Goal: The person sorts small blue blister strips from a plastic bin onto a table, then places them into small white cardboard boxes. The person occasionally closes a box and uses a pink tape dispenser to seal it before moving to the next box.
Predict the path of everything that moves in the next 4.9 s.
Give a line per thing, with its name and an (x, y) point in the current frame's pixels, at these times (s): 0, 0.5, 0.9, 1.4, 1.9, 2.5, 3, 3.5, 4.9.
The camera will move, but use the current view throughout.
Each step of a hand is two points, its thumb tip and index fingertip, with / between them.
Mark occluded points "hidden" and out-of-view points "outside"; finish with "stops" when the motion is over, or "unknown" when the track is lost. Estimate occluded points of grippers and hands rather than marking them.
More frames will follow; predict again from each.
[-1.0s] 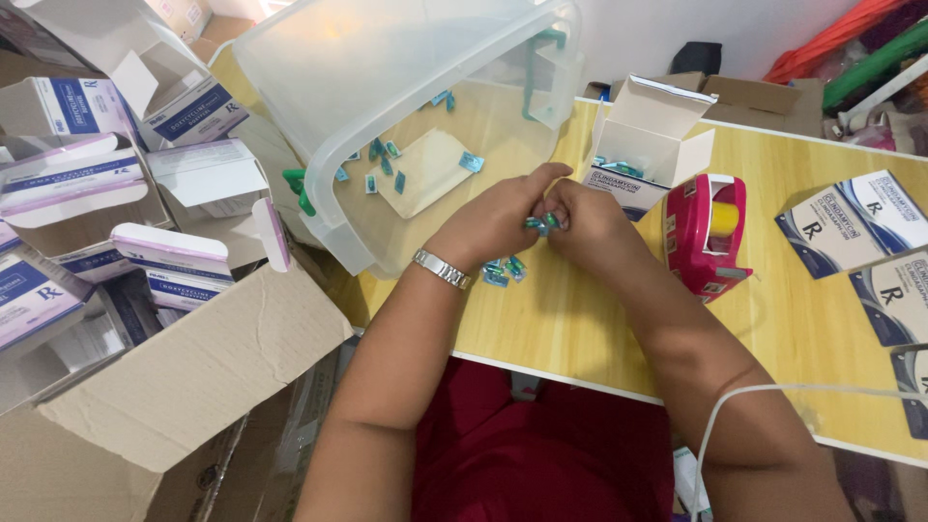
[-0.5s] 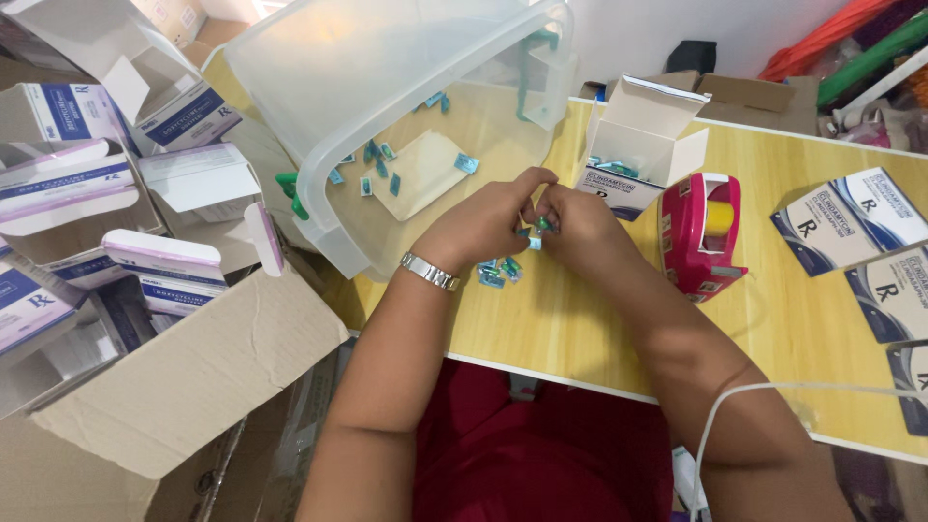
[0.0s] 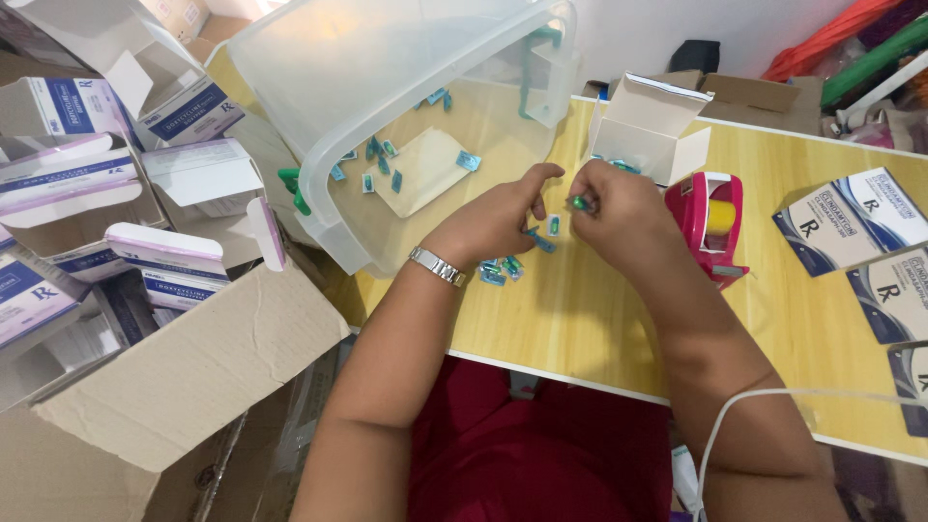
bunch of blue blister pieces: (580, 203) (552, 225) (555, 226) (640, 150) (655, 140) hidden hidden hidden hidden
handful of blue blister pieces: (499, 270) (499, 270) (499, 270) (499, 270) (499, 270) (499, 270) (515, 232) (529, 202) (544, 202)
left hand: (531, 246)/(560, 172) (531, 243)/(549, 191) (523, 236)/(544, 190) (542, 227)/(557, 199) (625, 135)/(644, 115) (516, 123)/(518, 121) (526, 164)/(527, 158) (516, 157)/(514, 150) (525, 178)/(526, 159)
right hand: (577, 215)/(580, 199) (555, 233)/(557, 216) (557, 234)/(557, 219) (637, 155)/(647, 146) (656, 154)/(663, 131) (524, 230)/(526, 204) (478, 255)/(475, 234) (532, 188)/(531, 192) (558, 177)/(528, 170)

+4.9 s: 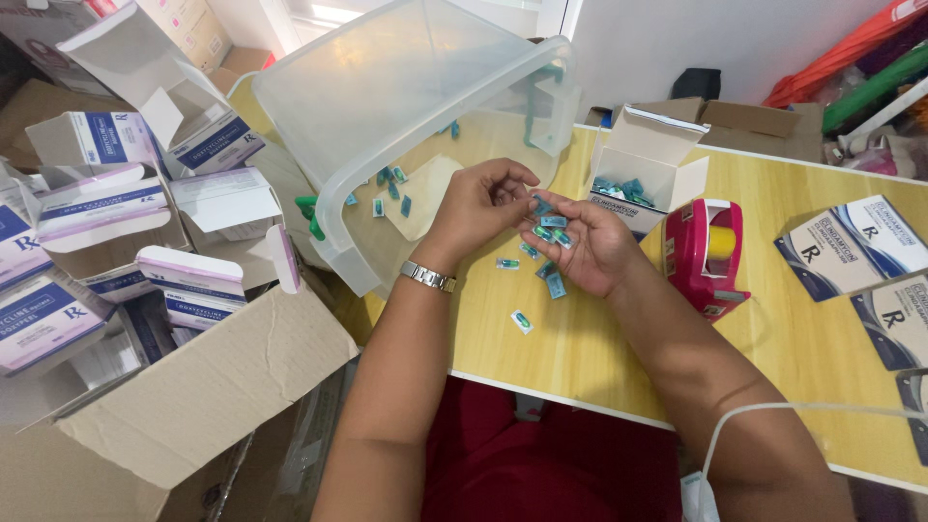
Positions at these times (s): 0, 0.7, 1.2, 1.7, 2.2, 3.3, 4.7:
handful of blue blister pieces: (551, 228) (554, 225) (555, 224) (584, 209) hidden hidden hidden
square blue blister piece: (475, 187) (475, 187) (475, 187) (479, 186) (483, 185) (482, 188) (519, 256)
small blue blister strip: (552, 281) (552, 281) (552, 281) (552, 281) (552, 281) (553, 280) (533, 308)
left hand: (532, 204)/(534, 186) (513, 259)/(517, 240) (520, 251)/(516, 242) (528, 189)/(526, 184) (501, 179)/(497, 170) (471, 191)/(486, 175) (514, 266)/(515, 255)
right hand: (565, 203)/(535, 196) (583, 190)/(545, 195) (564, 202)/(548, 196) (589, 187)/(574, 178) (623, 167)/(619, 152) (557, 277)/(532, 248) (532, 329)/(522, 309)

